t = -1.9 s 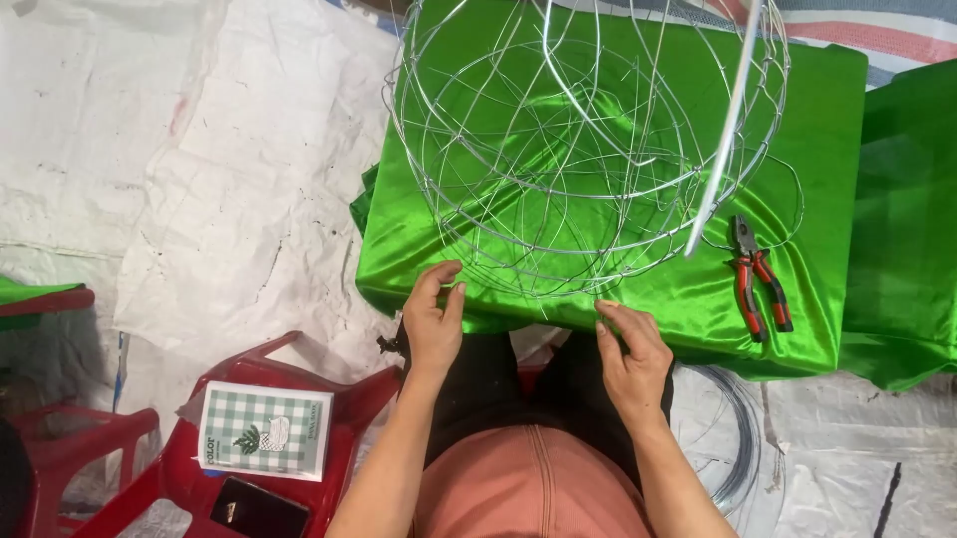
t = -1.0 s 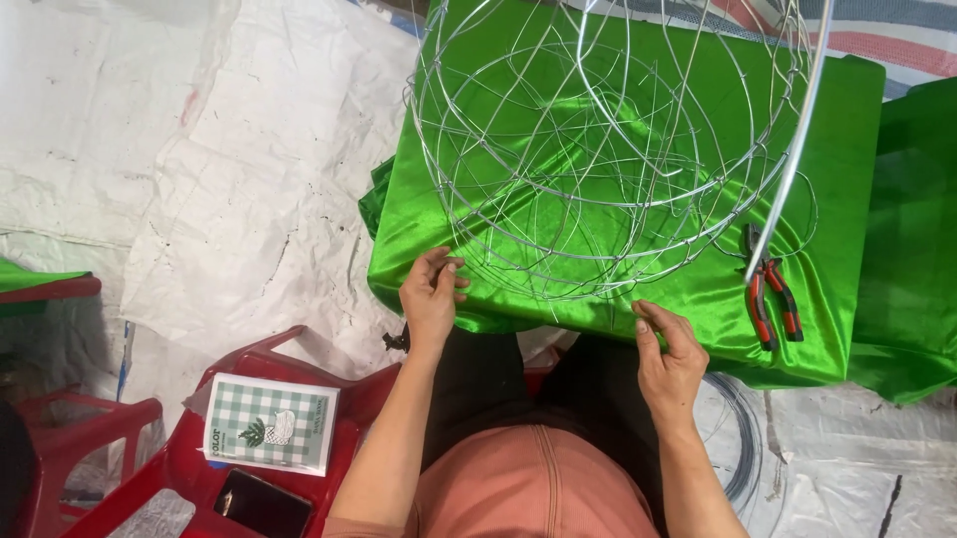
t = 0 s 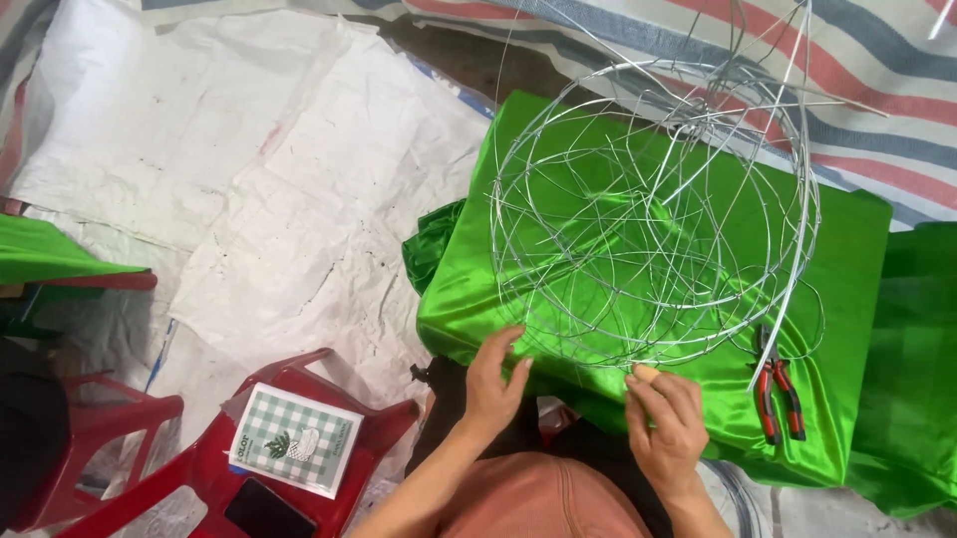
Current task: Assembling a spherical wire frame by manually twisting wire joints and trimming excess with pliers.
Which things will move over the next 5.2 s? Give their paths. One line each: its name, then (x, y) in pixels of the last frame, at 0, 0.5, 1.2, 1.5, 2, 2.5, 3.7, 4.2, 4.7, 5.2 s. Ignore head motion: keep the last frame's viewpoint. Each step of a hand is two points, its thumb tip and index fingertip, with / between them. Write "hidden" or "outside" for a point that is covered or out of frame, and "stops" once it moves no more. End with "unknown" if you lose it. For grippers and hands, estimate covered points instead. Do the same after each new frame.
spherical wire frame: (652, 209) (652, 211) (644, 216) (643, 213) (647, 212) (645, 210) (628, 210) (624, 210) (630, 207) (640, 202)
left hand: (528, 357)/(523, 328) (541, 344)/(529, 321) (528, 334)/(522, 325) (527, 334)/(523, 329) (556, 353)/(551, 352) (569, 358)/(554, 350) (565, 369)/(565, 363) (561, 372)/(567, 367) (590, 358)/(593, 343) (606, 341)/(583, 336)
right hand: (627, 388)/(630, 379) (618, 381)/(623, 379) (595, 393)/(593, 379) (569, 380)/(574, 357) (568, 365)/(574, 362) (580, 372)/(584, 359) (602, 360)/(589, 354) (574, 357)/(581, 359) (577, 354)/(581, 357) (582, 352)/(584, 353)

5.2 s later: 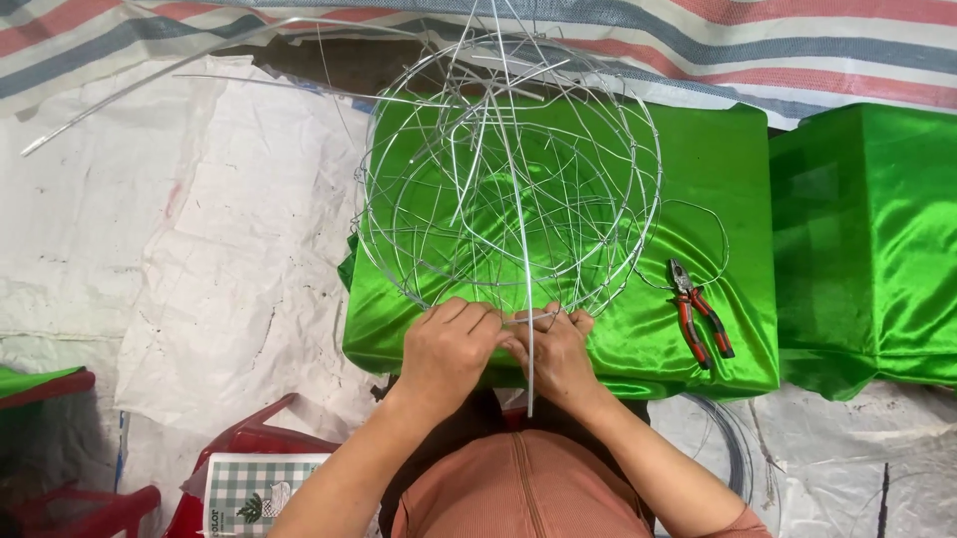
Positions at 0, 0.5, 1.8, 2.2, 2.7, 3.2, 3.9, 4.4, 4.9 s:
spherical wire frame: (511, 179) (510, 180) (519, 185) (522, 187) (516, 190) (517, 190) (519, 191) (513, 189) (553, 186)
red and black pliers: (689, 300) (689, 300) (684, 301) (704, 351) (521, 375) (516, 374) (517, 372) (526, 369) (639, 333)
left hand: (509, 326)/(491, 326) (486, 321)/(478, 305) (480, 323)/(474, 307) (483, 318)/(485, 293) (494, 284)/(494, 251) (496, 277)/(499, 271) (518, 284)/(504, 278) (522, 278)/(510, 273) (557, 311)/(558, 301)
right hand: (501, 340)/(506, 339) (502, 342)/(504, 335) (677, 320)/(692, 315) (704, 391)/(695, 389) (525, 447)/(517, 416) (523, 444)/(518, 421) (508, 431)/(515, 420) (523, 434)/(514, 413) (623, 393)/(619, 366)

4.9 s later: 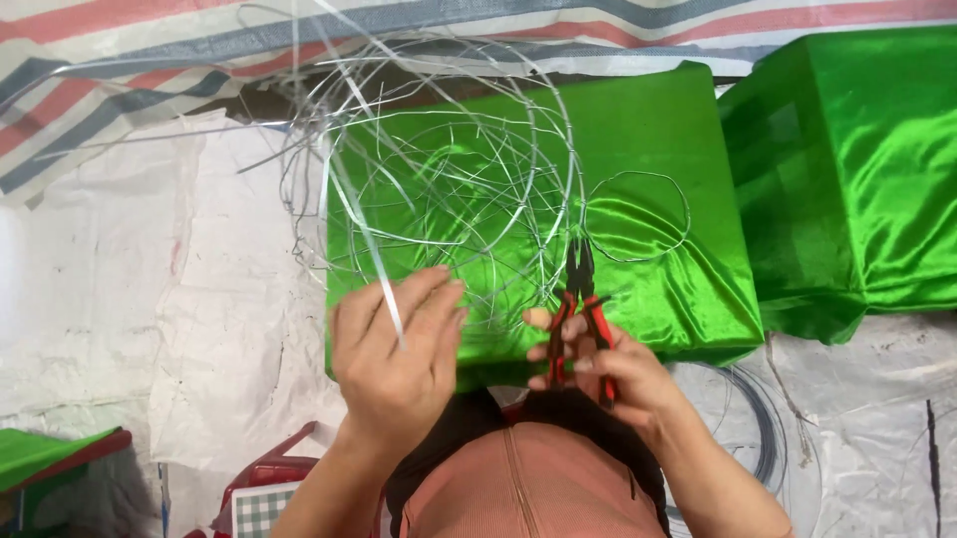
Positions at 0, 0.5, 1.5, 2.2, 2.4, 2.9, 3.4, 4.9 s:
spherical wire frame: (437, 179) (448, 177) (436, 175) (434, 171) (436, 169) (431, 188) (431, 188) (413, 218)
red and black pliers: (580, 306) (609, 287) (574, 261) (569, 261) (571, 258) (644, 279) (659, 271) (631, 279)
left hand: (459, 298)/(456, 289) (477, 313)/(479, 303) (530, 217)/(550, 179) (533, 214)/(545, 180) (537, 215)/(552, 175) (564, 310)/(625, 257) (366, 380)/(370, 358) (397, 342)/(365, 314)
right hand: (578, 369)/(568, 342) (603, 351)/(597, 325) (581, 321)/(562, 293) (558, 312)/(559, 298) (562, 311)/(559, 295) (623, 321)/(618, 290) (647, 302)/(664, 286) (487, 340)/(477, 342)

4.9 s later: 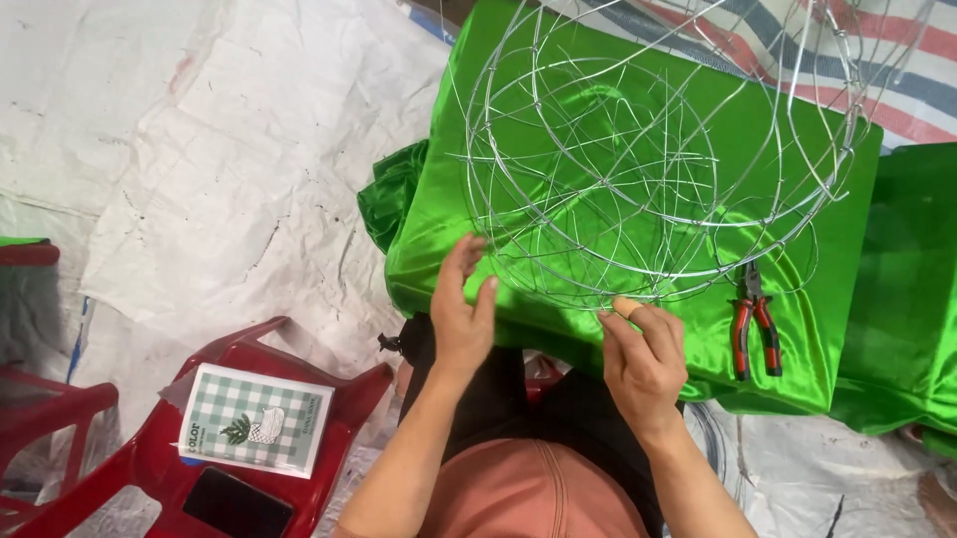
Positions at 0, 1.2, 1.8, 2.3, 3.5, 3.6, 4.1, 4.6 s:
spherical wire frame: (650, 149) (668, 148) (670, 155) (667, 168) (685, 167) stops
left hand: (494, 278)/(472, 233) (582, 288)/(571, 241) (565, 303)/(549, 250) (490, 269)/(473, 228) (549, 280)/(558, 258) (548, 284)/(556, 258) (555, 279)/(570, 264) (557, 278)/(567, 269)
right hand: (608, 316)/(599, 314) (583, 273)/(575, 266) (587, 284)/(582, 275) (622, 320)/(617, 316) (589, 262)/(568, 251) (589, 261)/(569, 254) (590, 265)/(571, 260) (594, 271)/(578, 269)

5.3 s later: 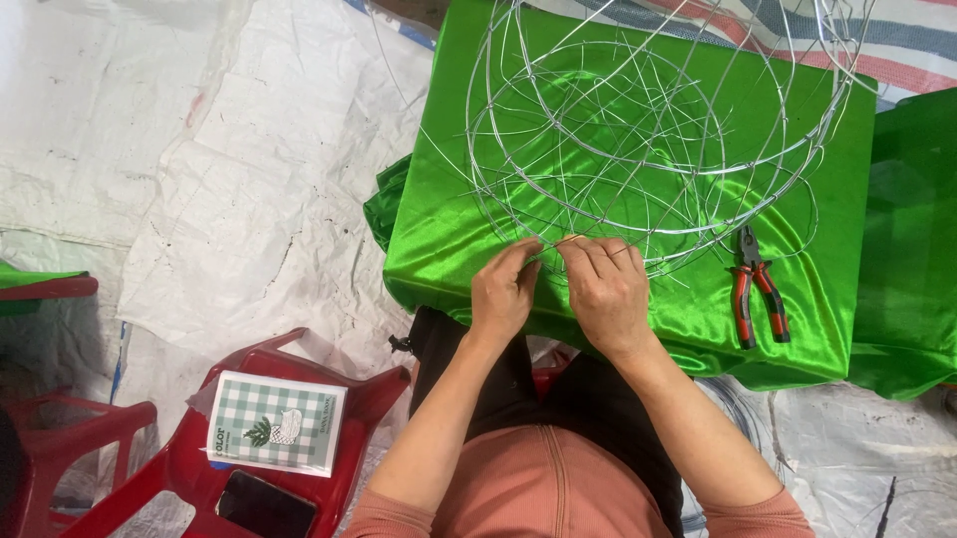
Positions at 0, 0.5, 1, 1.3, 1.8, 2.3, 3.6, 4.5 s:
spherical wire frame: (649, 131) (654, 125) (671, 79) (685, 75) (689, 75) (640, 95) (671, 61) (660, 75)
left hand: (535, 261)/(543, 246) (518, 264)/(521, 243) (508, 187)/(517, 162) (564, 62)/outside (622, 24)/(644, 24) (593, 128)/(634, 89) (600, 188)/(560, 128) (506, 186)/(515, 170)
right hand: (571, 247)/(561, 247) (576, 245)/(563, 244) (576, 253)/(569, 242) (622, 298)/(618, 286) (804, 178)/(804, 147) (841, 87)/(821, 73) (682, 188)/(681, 181) (751, 309)/(766, 309)

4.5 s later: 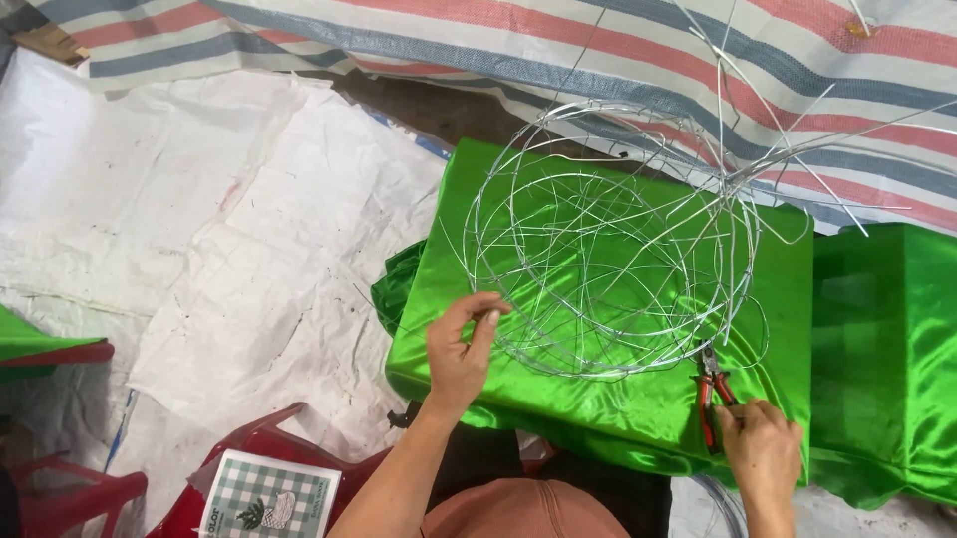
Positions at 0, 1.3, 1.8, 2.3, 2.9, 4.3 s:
red and black pliers: (712, 384) (640, 460) (613, 440) (587, 419) (568, 388) (573, 379)
left hand: (494, 313)/(501, 301) (571, 312)/(575, 305) (570, 314)/(571, 305) (557, 315)/(559, 316) stops
right hand: (718, 413)/(733, 414) (634, 526)/(630, 503) outside/(584, 452) (587, 508)/(547, 417) (559, 463)/(521, 392) (563, 452)/(528, 418)

